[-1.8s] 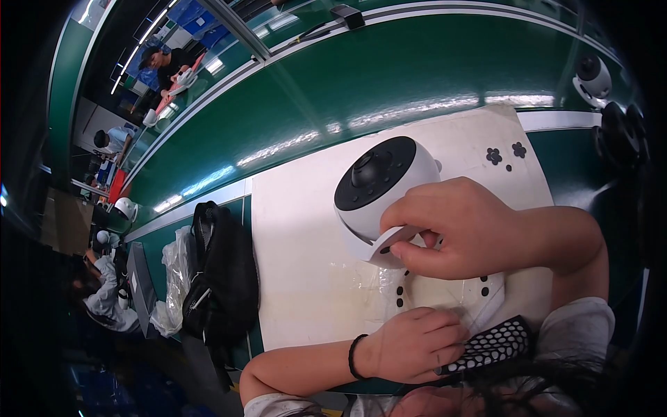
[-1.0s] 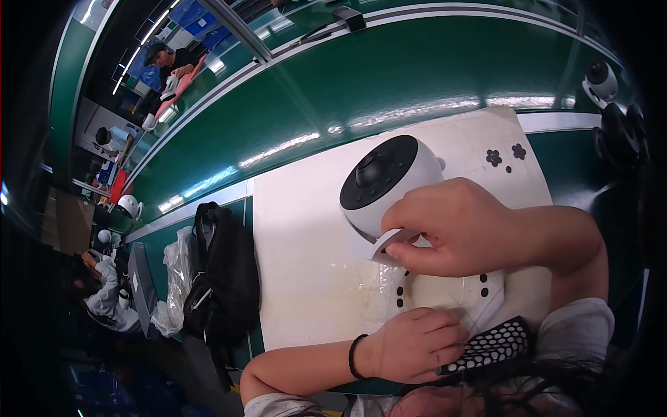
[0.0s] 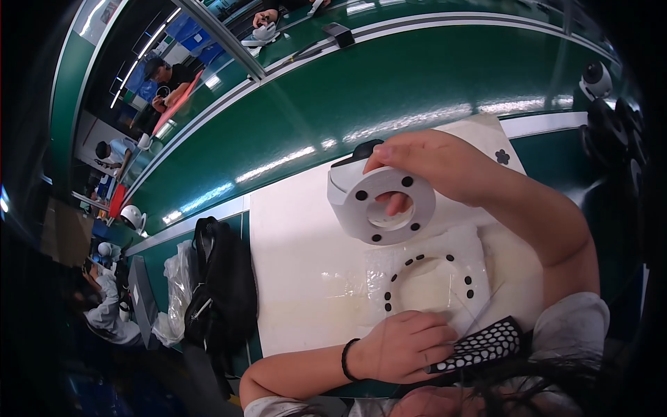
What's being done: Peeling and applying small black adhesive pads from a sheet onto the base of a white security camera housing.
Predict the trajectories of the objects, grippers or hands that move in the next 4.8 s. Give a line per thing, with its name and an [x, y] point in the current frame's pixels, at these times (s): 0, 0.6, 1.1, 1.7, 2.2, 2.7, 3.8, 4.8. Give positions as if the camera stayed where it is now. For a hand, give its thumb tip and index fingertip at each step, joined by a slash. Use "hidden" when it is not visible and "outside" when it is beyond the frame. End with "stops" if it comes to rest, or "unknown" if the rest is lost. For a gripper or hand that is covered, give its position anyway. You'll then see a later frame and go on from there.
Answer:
white security camera with black face: [377, 193] [375, 188] [375, 186] [377, 185] [410, 70] [444, 58] [495, 55] [495, 55]
black sheet of adhesive pads: [479, 347] [480, 347] [480, 348] [482, 348] [479, 347] hidden [514, 346] [457, 362]
right hand: [379, 149]/[373, 180] [385, 133]/[371, 161] [387, 130]/[372, 155] [384, 152]/[372, 163] [423, 106]/[416, 97] [432, 107]/[444, 99] [474, 412]/[428, 395] [480, 132]/[479, 118]

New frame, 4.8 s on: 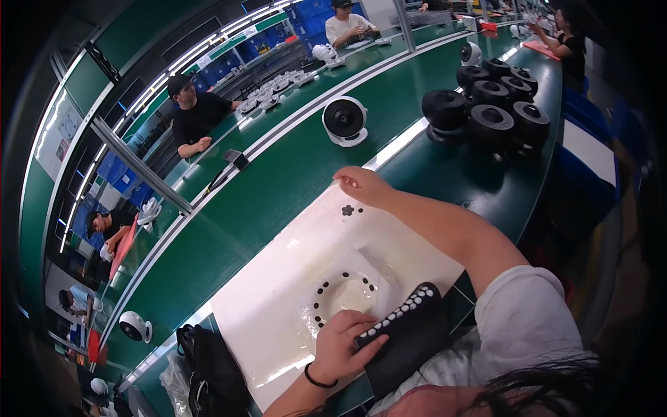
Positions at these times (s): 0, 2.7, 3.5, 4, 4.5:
black sheet of adhesive pads: [404, 336] [334, 344] [335, 349] [338, 355] [338, 355]
left hand: [382, 337]/[376, 326] [270, 313]/[264, 315] [268, 318]/[268, 303] [269, 323]/[244, 301] [319, 357]/[313, 345]

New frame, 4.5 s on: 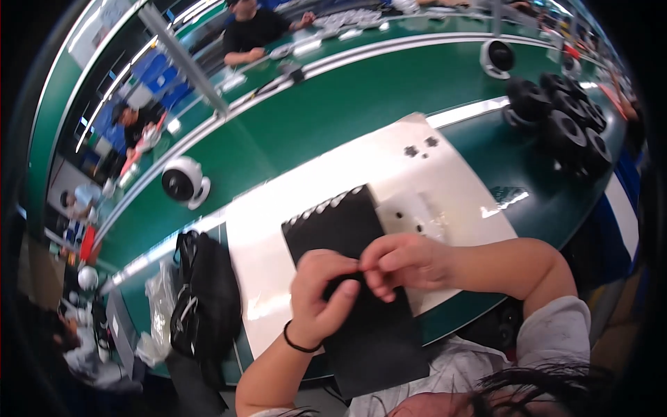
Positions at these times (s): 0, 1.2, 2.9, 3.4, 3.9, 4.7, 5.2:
left hand: [353, 283]/[353, 267] [373, 289]/[371, 280] [376, 293]/[372, 287] unknown
right hand: [382, 263]/[363, 269] [383, 277]/[374, 282] [382, 284]/[375, 288] [381, 284]/[373, 288] [379, 285]/[374, 288] [380, 289]/[372, 291] [376, 285]/[369, 289]

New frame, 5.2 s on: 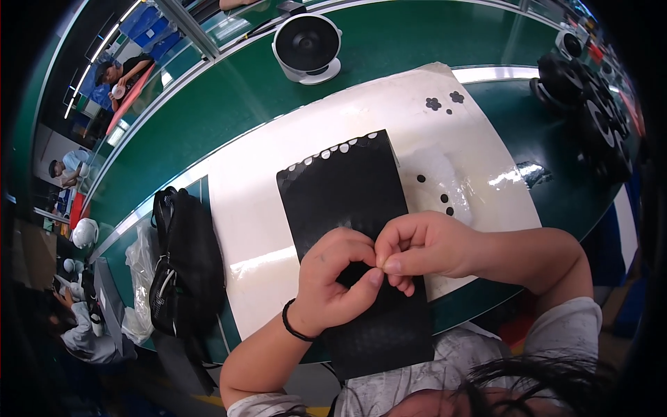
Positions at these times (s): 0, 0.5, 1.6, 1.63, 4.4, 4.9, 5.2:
white security camera with black face: [307, 48] [307, 48] [349, 51] [351, 50] [425, 128] [421, 140] [422, 142]
left hand: [377, 271]/[373, 261] [374, 269]/[371, 258] [391, 260]/[388, 257] [389, 261]/[387, 257] [379, 266]/[388, 257] unknown
right hand: [388, 265]/[378, 267] [383, 266]/[373, 266] [368, 54]/[373, 45] [375, 48]/[379, 43] [429, 119]/[384, 107] [431, 143]/[382, 126] [432, 145]/[383, 130]

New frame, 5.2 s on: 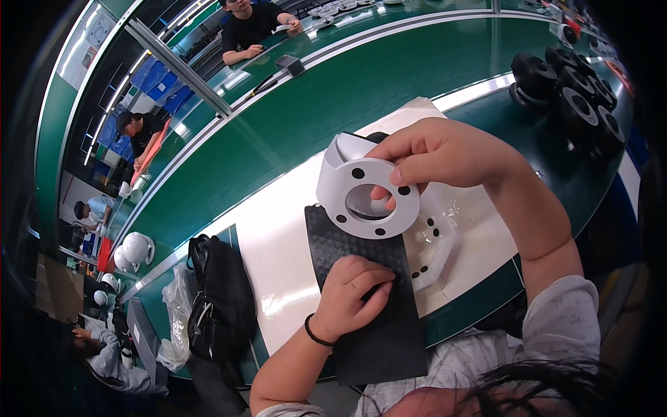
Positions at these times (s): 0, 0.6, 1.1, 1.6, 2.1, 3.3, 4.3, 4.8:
white security camera with black face: [366, 186] [362, 188] [361, 192] [355, 189] [352, 188] [352, 187] [343, 192] [361, 107]
left hand: [387, 285]/[390, 276] [386, 288]/[391, 276] [385, 285]/[395, 263] [381, 283]/[384, 259] [384, 280]/[397, 260] [380, 279]/[387, 248] [383, 278]/[386, 242] [388, 277]/[399, 245]
right hand: [401, 180]/[365, 175] [395, 191]/[364, 189] [396, 194]/[364, 188] [387, 190]/[357, 184] [378, 188]/[355, 186] [379, 180]/[352, 175] [376, 177]/[355, 169] [389, 125]/[381, 113]

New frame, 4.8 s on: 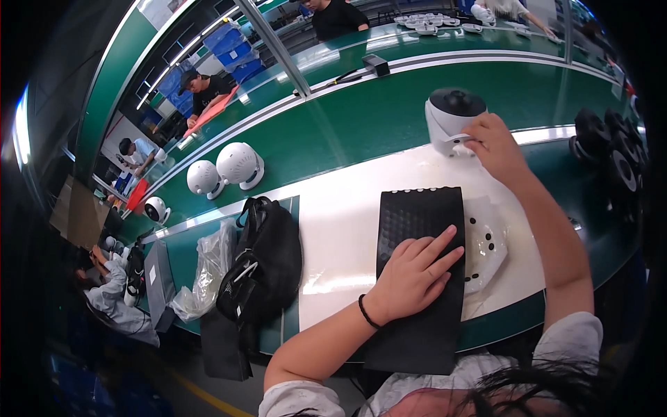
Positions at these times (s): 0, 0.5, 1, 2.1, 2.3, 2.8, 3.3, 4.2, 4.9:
white security camera with black face: [455, 121] [476, 97] [520, 97] stops
white security camera with black face: [240, 165] [240, 165] [240, 165] [240, 165] [240, 165] [240, 165] [240, 165] [336, 127] [468, 227]
black sheet of adhesive pads: [417, 279] [417, 279] [417, 279] [414, 282] [412, 281] [404, 282] [393, 286] [360, 293] [345, 343]
left hand: [442, 276]/[461, 247] [441, 276]/[457, 254] [396, 233]/[384, 201] [376, 219]/[358, 197] [377, 219]/[360, 200] [380, 222]/[372, 207] [381, 224]/[383, 213] [341, 233]/[345, 224] [284, 323]/[271, 299]
right hand: [470, 144]/[466, 132] [470, 134]/[475, 133] [435, 160]/[430, 163] [418, 209]/[402, 179] [423, 207]/[411, 181] [423, 211]/[417, 199] [445, 234]/[414, 193] [337, 174]/[338, 152] [466, 169]/[464, 174]

